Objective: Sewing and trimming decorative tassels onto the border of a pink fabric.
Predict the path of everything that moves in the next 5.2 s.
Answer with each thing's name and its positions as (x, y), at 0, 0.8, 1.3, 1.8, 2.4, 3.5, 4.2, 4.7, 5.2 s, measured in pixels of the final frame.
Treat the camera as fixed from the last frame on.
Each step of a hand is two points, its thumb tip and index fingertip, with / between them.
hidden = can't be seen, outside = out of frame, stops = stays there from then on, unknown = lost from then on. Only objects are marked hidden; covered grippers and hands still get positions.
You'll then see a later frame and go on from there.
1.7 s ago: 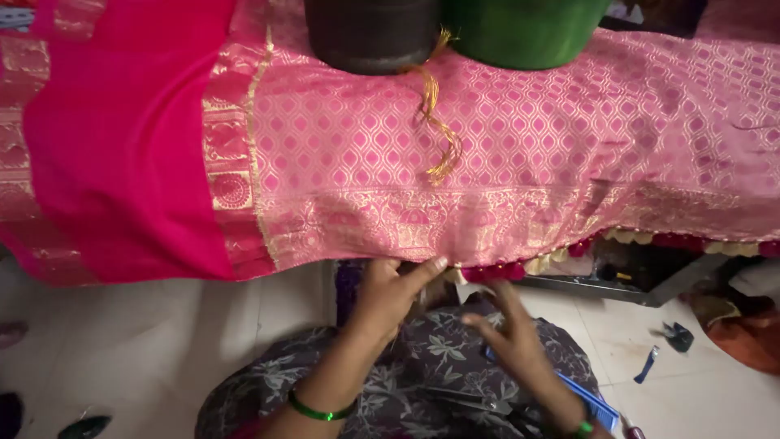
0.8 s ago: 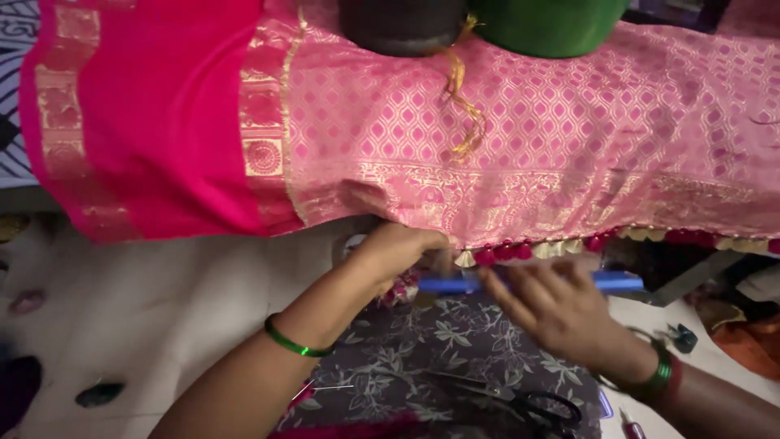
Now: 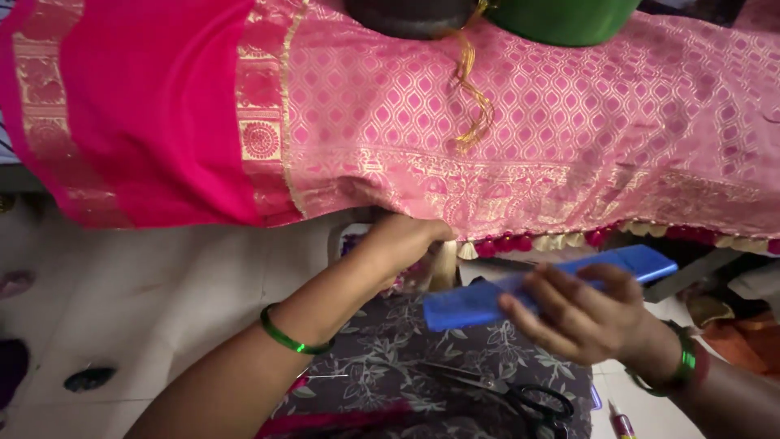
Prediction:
blue plastic comb: (551, 288) (540, 280) (540, 251) (480, 347) (422, 366) stops
cream silk thread bundle: (444, 266) (437, 266) (436, 283) (435, 283) (434, 283) (438, 283) (440, 283) (438, 287) (445, 286)
left hand: (453, 231)/(449, 242) (446, 232)/(449, 246) (449, 234)/(449, 251) (448, 241)/(447, 259) (436, 291)/(445, 298) (444, 259)/(447, 258) (445, 254)/(451, 249) (449, 251)/(453, 248) (449, 253)/(459, 254)
right hand: (511, 314)/(501, 297) (499, 292)/(497, 291) (505, 267)/(489, 247) (480, 383)/(452, 352) (454, 250)/(434, 270) (448, 269)/(433, 276) (553, 94)/(551, 85) (567, 101)/(566, 107) (467, 297)/(467, 284)

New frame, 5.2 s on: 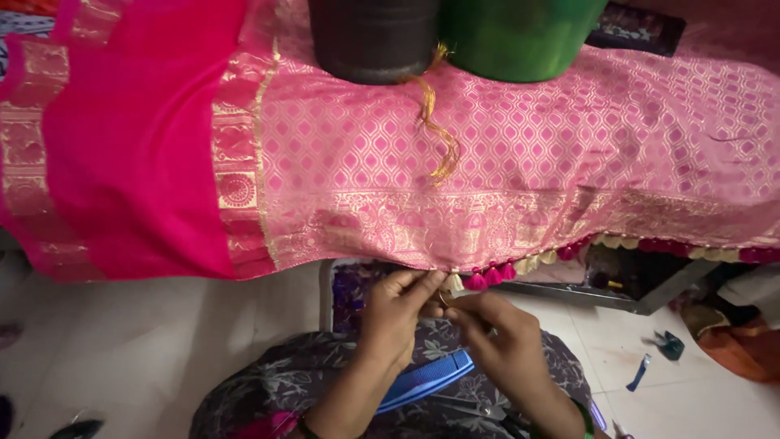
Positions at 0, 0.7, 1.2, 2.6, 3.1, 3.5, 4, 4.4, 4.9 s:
thin gold thread strand: (444, 300) hidden hidden (449, 320) hidden hidden hidden hidden hidden
left hand: (435, 273)/(445, 273) (431, 265)/(437, 266) (440, 271)/(443, 278) (430, 262)/(438, 270) (438, 271)/(442, 280) (440, 280)/(445, 283) (433, 284)/(443, 281) (412, 274)/(413, 267) (433, 283)/(435, 281)
right hand: (455, 314)/(454, 301) (638, 303)/(622, 310) (508, 312)/(503, 291) (491, 359)/(478, 297) (436, 325)/(445, 308) (473, 305)/(466, 292) (446, 281)/(415, 262) (412, 270)/(395, 250) (446, 277)/(438, 253)

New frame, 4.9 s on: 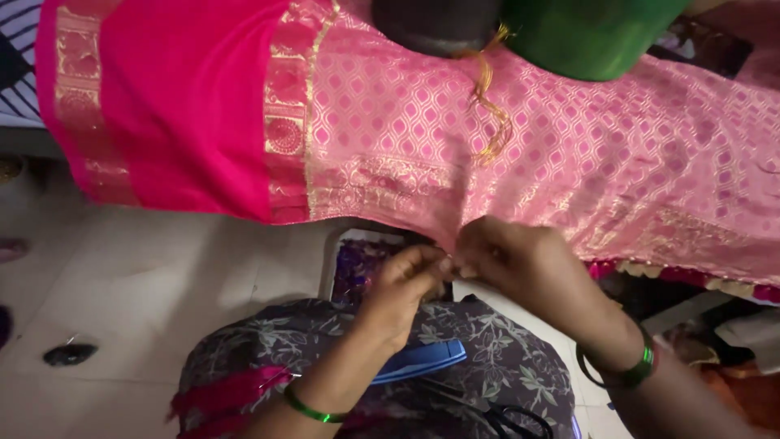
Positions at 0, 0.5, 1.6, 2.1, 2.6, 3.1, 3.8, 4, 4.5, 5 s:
thin gold thread strand: hidden hidden (426, 296) hidden hidden hidden hidden hidden hidden (446, 255)
left hand: (445, 265)/(447, 264) (445, 267)/(446, 261) (440, 268)/(441, 262) (437, 264)/(435, 254) (436, 255)/(431, 245) (440, 265)/(439, 257) (445, 259)/(438, 259) (443, 258)/(441, 254) (451, 264)/(439, 258) (437, 260)/(432, 254)
right hand: (462, 259)/(458, 234) (494, 295)/(476, 282) (472, 274)/(470, 260) (480, 274)/(452, 251) (453, 248)/(435, 222) (489, 284)/(467, 267) (477, 276)/(474, 260) (460, 261)/(459, 258) (462, 252)/(456, 258) (464, 255)/(460, 261)

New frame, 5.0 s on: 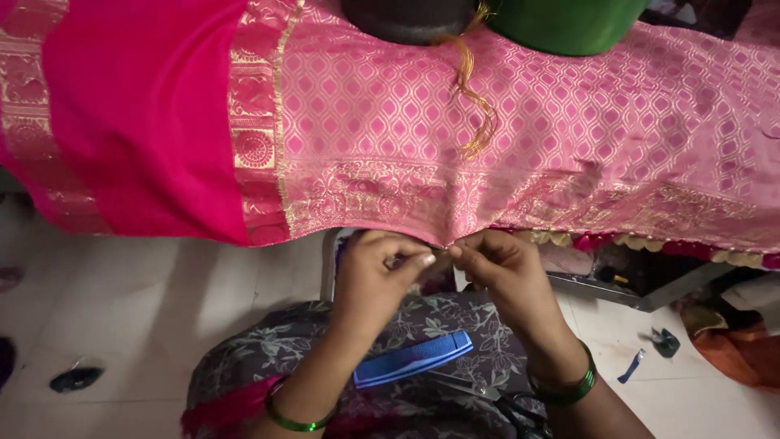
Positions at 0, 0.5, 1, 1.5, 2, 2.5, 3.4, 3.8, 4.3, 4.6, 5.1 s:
thin gold thread strand: (439, 252) hidden hidden hidden hidden (447, 251) (444, 244) (440, 248) (460, 243) hidden hidden
left hand: (428, 259)/(423, 252) (450, 267)/(442, 263) (453, 267)/(448, 260) (437, 261)/(437, 262) (443, 263)/(443, 260) (452, 275)/(448, 266) (420, 259)/(428, 232) (423, 239)/(421, 239) (453, 257)/(451, 245) (449, 257)/(439, 250) (433, 253)/(421, 253)
right hand: (457, 252)/(453, 258) (456, 249)/(456, 249) (480, 273)/(459, 251) (455, 274)/(443, 252) (462, 270)/(460, 252) (466, 251)/(467, 243) (460, 261)/(460, 249) (469, 264)/(451, 250) (471, 271)/(469, 257) (467, 253)/(466, 236) (449, 261)/(443, 239)

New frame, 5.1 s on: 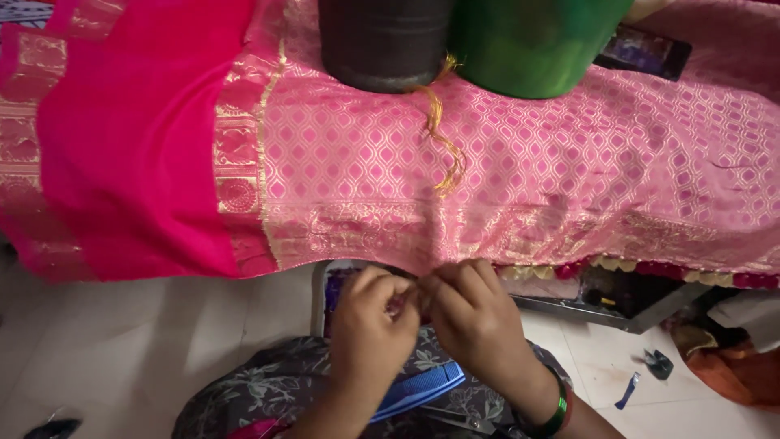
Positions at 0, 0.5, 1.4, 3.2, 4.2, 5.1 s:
black-handled scissors: (483, 426) (483, 426) (483, 426) (529, 383) (547, 334) (520, 311)
cream silk thread bundle: (424, 306) (424, 306) (424, 306) (412, 282) (421, 281) (417, 302)
thin gold thread strand: hidden hidden (428, 286) (416, 275) hidden hidden
left hand: (418, 292)/(406, 293) (428, 295)/(422, 289) (410, 277)/(410, 277) (403, 280)/(399, 284) (425, 271)/(434, 271) (421, 287)/(430, 293)
right hand: (433, 300)/(426, 280) (442, 304)/(438, 283) (454, 294)/(452, 287) outside (573, 396)/(574, 344) (532, 358)/(540, 322)

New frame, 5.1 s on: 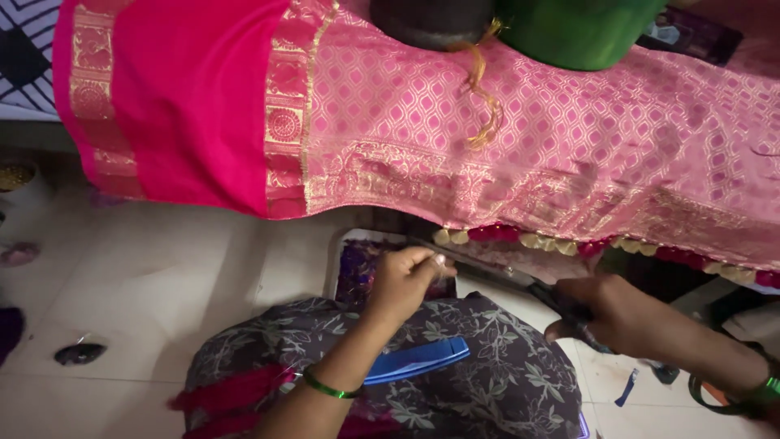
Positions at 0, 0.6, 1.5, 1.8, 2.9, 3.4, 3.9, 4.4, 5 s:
cream silk thread bundle: (434, 273) (434, 288) (435, 309) (434, 290) hidden (524, 283) (443, 289) (420, 286) (407, 308)
left hand: (439, 259)/(447, 266) (472, 292)/(482, 295) (390, 234)/(407, 239) (372, 234)/(388, 237) (442, 304)/(443, 262) (362, 301)/(361, 299) (435, 315)/(433, 309) (410, 311)/(417, 298) (396, 288)/(405, 273)
right hand: (543, 340)/(554, 307) (507, 422)/(495, 395) (483, 361)/(470, 329) (511, 324)/(509, 317) (435, 300)/(438, 289) (665, 245)/(660, 248) (459, 288)/(457, 276) (450, 271)/(451, 280) (414, 334)/(405, 327)

